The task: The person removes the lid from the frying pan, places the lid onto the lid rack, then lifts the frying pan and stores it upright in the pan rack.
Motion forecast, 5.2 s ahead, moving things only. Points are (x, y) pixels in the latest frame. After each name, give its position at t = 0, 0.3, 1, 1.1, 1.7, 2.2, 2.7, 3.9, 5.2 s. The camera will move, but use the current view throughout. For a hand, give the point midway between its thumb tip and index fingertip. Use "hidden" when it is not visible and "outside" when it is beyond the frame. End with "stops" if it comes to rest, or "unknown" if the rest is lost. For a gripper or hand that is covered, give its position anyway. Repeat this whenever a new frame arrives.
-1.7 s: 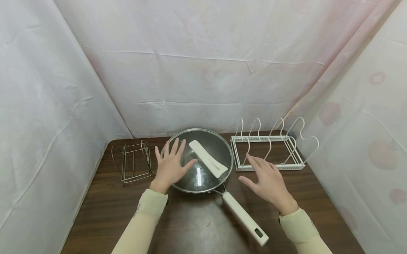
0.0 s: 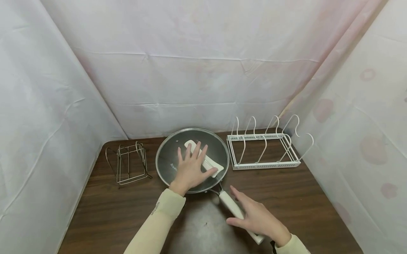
left hand: (211, 157) (215, 161) (218, 168) (217, 168) (216, 170) (213, 172) (210, 175) (207, 171) (199, 156)

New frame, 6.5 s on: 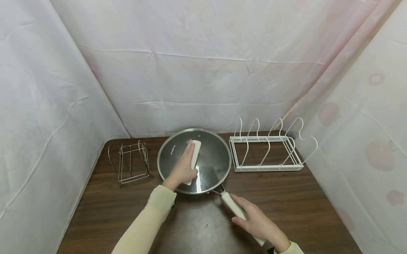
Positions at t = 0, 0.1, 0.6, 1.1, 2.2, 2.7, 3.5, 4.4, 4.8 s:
glass lid with white handle: (195, 161) (195, 161) (195, 160) (194, 160) (196, 158) (197, 153) (196, 141) (168, 130) (156, 127)
left hand: (192, 157) (192, 155) (194, 152) (193, 152) (193, 150) (190, 144) (179, 133) (146, 127) (133, 127)

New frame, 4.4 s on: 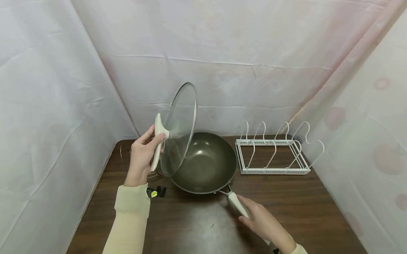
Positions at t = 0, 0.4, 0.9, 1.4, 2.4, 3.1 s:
glass lid with white handle: (178, 131) (167, 129) (152, 129) (140, 131) (132, 138) (132, 140)
left hand: (157, 128) (146, 129) (131, 130) (119, 134) (114, 142) (117, 144)
right hand: (238, 208) (239, 207) (233, 193) (216, 178) (167, 149) (154, 150)

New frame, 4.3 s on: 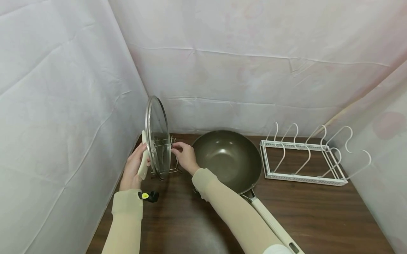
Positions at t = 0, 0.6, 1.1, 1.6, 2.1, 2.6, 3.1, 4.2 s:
left hand: (144, 142) (143, 140) (141, 137) (141, 138) (143, 140) (143, 142) (145, 144) (127, 131)

